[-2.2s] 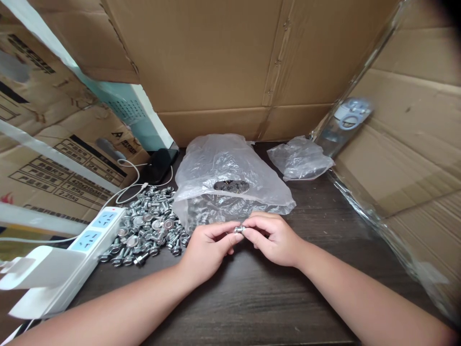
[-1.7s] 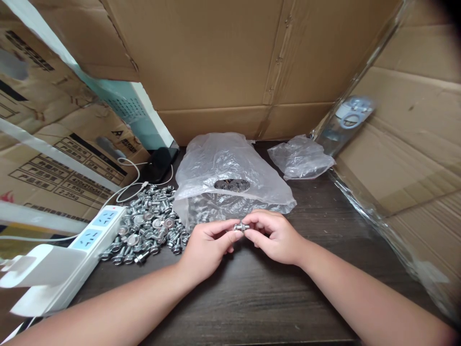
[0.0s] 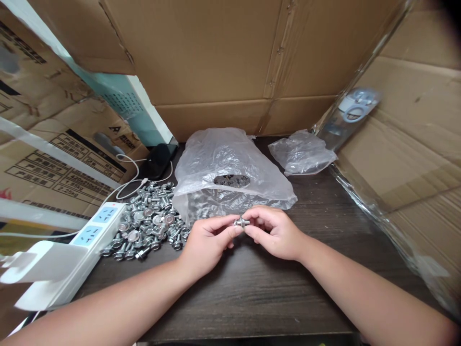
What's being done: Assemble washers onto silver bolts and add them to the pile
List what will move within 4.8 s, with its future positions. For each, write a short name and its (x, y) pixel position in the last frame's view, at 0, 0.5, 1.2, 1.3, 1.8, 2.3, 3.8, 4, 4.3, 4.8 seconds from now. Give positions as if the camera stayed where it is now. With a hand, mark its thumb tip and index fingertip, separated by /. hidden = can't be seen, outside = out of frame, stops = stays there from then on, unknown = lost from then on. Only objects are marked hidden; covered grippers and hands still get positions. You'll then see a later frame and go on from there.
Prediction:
right hand: (246, 228)/(243, 225) (247, 222)/(250, 237) (245, 226)/(246, 234) (246, 224)/(249, 237) (246, 228)/(243, 227) (246, 223)/(251, 238) (244, 227)/(242, 231) (245, 225)/(243, 234) (246, 229)/(243, 224) (246, 227)/(246, 235)

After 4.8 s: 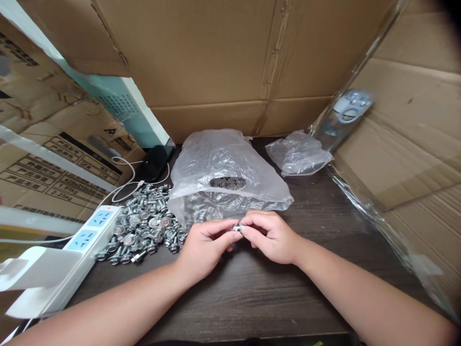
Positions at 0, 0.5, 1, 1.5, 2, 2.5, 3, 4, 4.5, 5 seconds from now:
right hand: (243, 229)/(242, 238) (242, 230)/(240, 227) (244, 229)/(242, 232) (243, 228)/(244, 234) (243, 232)/(242, 231) (243, 230)/(241, 238) (245, 232)/(240, 232) (243, 231)/(240, 234) (245, 233)/(239, 229) (244, 232)/(242, 236)

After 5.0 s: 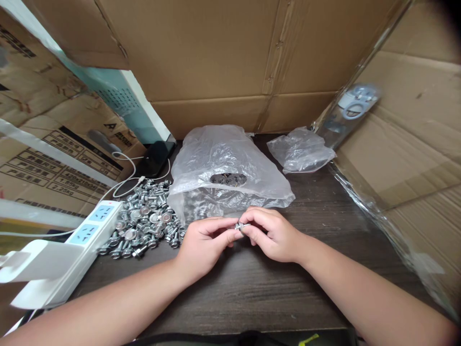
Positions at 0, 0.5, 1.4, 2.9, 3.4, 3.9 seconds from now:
right hand: (244, 228)/(242, 232) (244, 230)/(243, 233) (244, 225)/(244, 232) (244, 226)/(247, 240) (243, 232)/(241, 234) (244, 226)/(250, 242)

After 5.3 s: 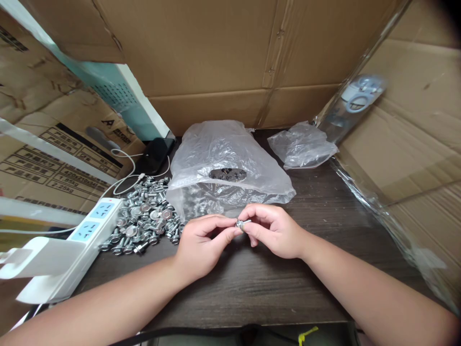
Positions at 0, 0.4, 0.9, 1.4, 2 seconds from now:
silver bolt with washer: (241, 224) (241, 223) (237, 223) (235, 221) (122, 207)
left hand: (238, 232)/(241, 228) (238, 230)/(240, 228) (236, 228)/(236, 226) (242, 227)/(242, 219) (124, 209)/(120, 204)
right hand: (243, 226)/(241, 229) (243, 226)/(240, 229) (242, 223)/(241, 223) (239, 221)/(241, 224) (241, 217)/(243, 221)

